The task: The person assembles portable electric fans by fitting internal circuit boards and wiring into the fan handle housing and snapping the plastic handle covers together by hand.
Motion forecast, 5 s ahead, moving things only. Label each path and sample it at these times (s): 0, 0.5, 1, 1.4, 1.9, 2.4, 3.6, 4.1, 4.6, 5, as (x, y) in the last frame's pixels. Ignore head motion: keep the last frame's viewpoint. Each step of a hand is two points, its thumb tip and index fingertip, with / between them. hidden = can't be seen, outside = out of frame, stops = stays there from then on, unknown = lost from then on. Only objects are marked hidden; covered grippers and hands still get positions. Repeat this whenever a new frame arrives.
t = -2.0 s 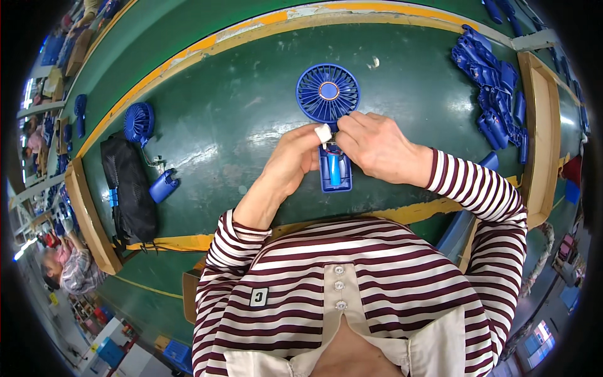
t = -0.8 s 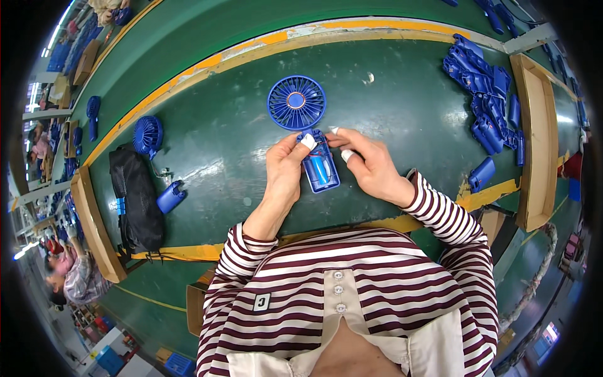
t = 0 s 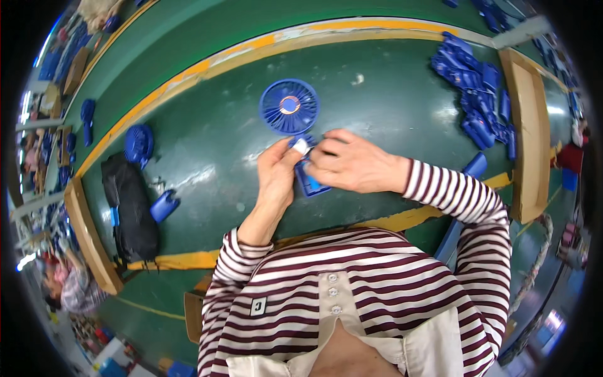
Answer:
blue handheld fan: (299, 136) (290, 140) (282, 138) (294, 147) (301, 147) (280, 144) (279, 160) (274, 162) (270, 162) (267, 163)
blue plastic handle cover: hidden hidden hidden hidden hidden (397, 29) (328, 138) (330, 176) (311, 178) (314, 178)
pile of blue handle covers: (471, 90) (471, 90) (456, 79) (430, 70) (423, 62) (408, 75) (413, 81) stops
left hand: (301, 148)/(306, 139) (283, 150)/(290, 144) (276, 148)/(282, 144) (288, 158)/(295, 149) (296, 159)/(305, 153) (332, 165)/(340, 156) (297, 164)/(305, 156) (293, 156)/(305, 155) (275, 149)/(304, 151) (297, 154)/(311, 154)
right hand: (331, 176)/(313, 167) (424, 104)/(442, 78) (442, 114)/(463, 105) (400, 101)/(428, 88) (444, 69)/(449, 56) (434, 45)/(433, 39) (341, 163)/(340, 127) (337, 195)/(340, 155) (320, 197)/(319, 158) (320, 197)/(320, 159)

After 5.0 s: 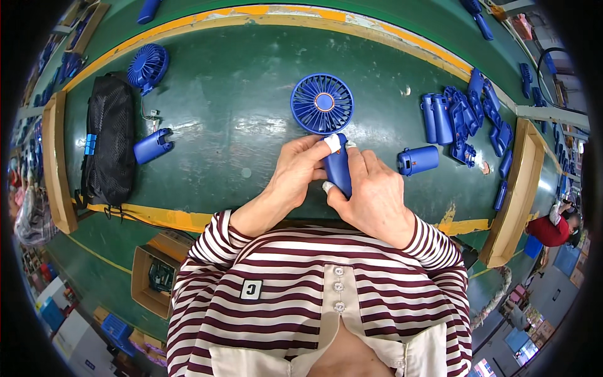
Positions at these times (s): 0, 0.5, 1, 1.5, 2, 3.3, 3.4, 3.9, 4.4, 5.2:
blue handheld fan: (330, 134) (329, 134) (329, 132) (332, 138) (335, 134) outside stops
blue handheld fan: (146, 92) (146, 92) (146, 92) (146, 92) (146, 92) (146, 92) (146, 92) (150, 91) (240, 142) (357, 135)
left hand: (331, 136)/(340, 141) (332, 136)/(338, 141) (332, 138)/(339, 137) (337, 145)/(342, 138) (346, 156)/(350, 137) outside outside (162, 159)/(153, 130) (288, 178)/(291, 144) (326, 177)/(354, 174)
right hand: (338, 186)/(353, 149) (336, 183)/(351, 148) (338, 172)/(341, 169) (333, 174)/(331, 169) (335, 174)/(333, 161) (401, 143)/(410, 118) (410, 140)/(419, 117) (398, 147)/(407, 120) (360, 135)/(366, 101) (384, 101)/(366, 72)

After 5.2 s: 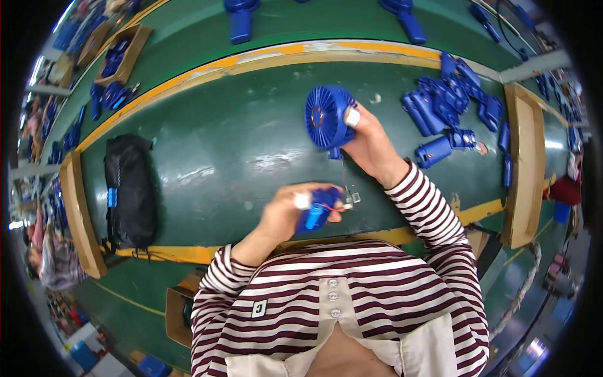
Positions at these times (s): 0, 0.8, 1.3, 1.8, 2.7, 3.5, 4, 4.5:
blue handheld fan: (332, 153) (314, 155) (315, 163) (308, 153) (292, 143) (311, 148) (316, 146) (320, 148)
left hand: (308, 196)/(338, 189) (318, 180)/(314, 164) (320, 185)/(322, 164) (315, 160)/(318, 158) (288, 136)/(304, 146) (302, 140)/(325, 148) (304, 139)/(324, 140) (308, 146)/(321, 152)
right hand: (343, 116)/(329, 94) (349, 132)/(338, 108) (347, 141)/(331, 111) (340, 131)/(327, 104) (330, 160)/(338, 150) (344, 155)/(341, 148) (338, 154)/(335, 146) (342, 155)/(336, 148)

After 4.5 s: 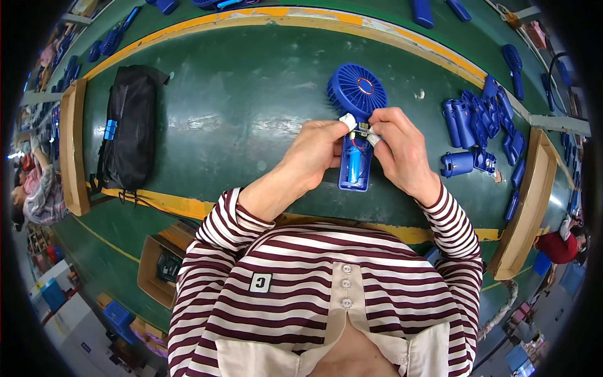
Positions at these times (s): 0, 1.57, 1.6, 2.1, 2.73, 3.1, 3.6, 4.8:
blue handheld fan: (357, 125) (355, 130) (356, 130) (356, 135) (344, 115) (343, 112) (349, 125) (334, 124)
blue fan with open handle: (221, 3) (221, 3) (221, 3) (221, 3) (221, 3) (221, 3) (221, 3) (266, 37)
left hand: (347, 119)/(358, 129) (358, 145)/(362, 146) (358, 145)/(362, 146) (351, 141)/(357, 142) (350, 129)/(353, 119) (349, 125)/(351, 116) (346, 135)/(350, 133) (323, 126)/(327, 123)
right hand: (379, 139)/(377, 130) (370, 160)/(371, 151) (370, 160)/(371, 151) (368, 161)/(370, 152) (382, 137)/(376, 119) (378, 154)/(371, 129) (364, 176)/(353, 160) (228, 82)/(228, 62)

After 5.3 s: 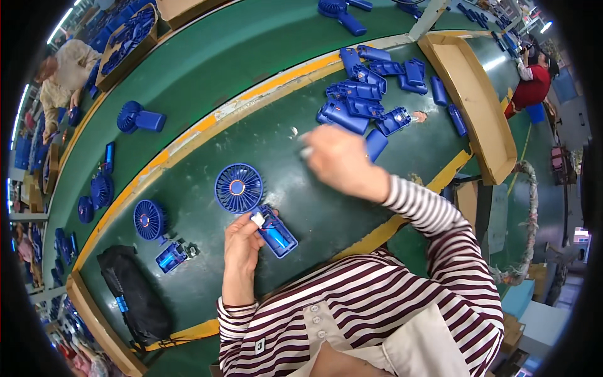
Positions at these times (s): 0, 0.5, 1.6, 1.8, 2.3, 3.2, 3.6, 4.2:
blue handheld fan: (256, 209) (264, 209) (211, 240) (212, 245) (200, 251) (188, 257) (186, 253) (191, 253)
blue plastic handle cover: hidden (353, 96) (286, 167) (287, 160) (287, 218) (276, 228) (275, 225) (279, 224)
right hand: (313, 154)/(306, 144) (367, 113)/(344, 96) (307, 160)/(286, 152) (311, 159)/(285, 145) (301, 231)/(287, 199) (288, 240)/(273, 210) (279, 234)/(280, 209) (276, 233)/(278, 223)

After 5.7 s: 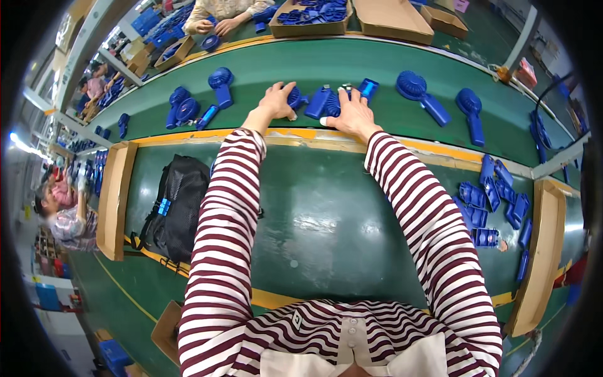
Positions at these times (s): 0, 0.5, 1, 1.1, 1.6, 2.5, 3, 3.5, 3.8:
blue fan with open handle: (298, 98) (277, 128) (213, 205) stops
blue fan with open handle: (339, 104) (334, 147) (344, 236) (345, 239) (362, 250) (418, 242) (429, 229) (438, 217) (426, 227)
blue fan with open handle: (191, 111) (191, 111) (191, 111) (191, 111) (208, 107) (234, 175) stops
left hand: (294, 118)/(295, 83) (281, 150)/(270, 109) (213, 201)/(211, 163) (204, 161)/(205, 140) (222, 120)/(217, 113) (284, 207)/(289, 191) (367, 216)/(364, 201) (352, 210)/(364, 218) (357, 208)/(363, 223)
right hand: (331, 121)/(347, 90) (332, 163)/(351, 117) (352, 255)/(355, 212) (354, 259)/(358, 217) (370, 274)/(378, 236) (428, 240)/(430, 226) (432, 227)/(441, 207) (456, 204)/(453, 185) (454, 212)/(450, 189)

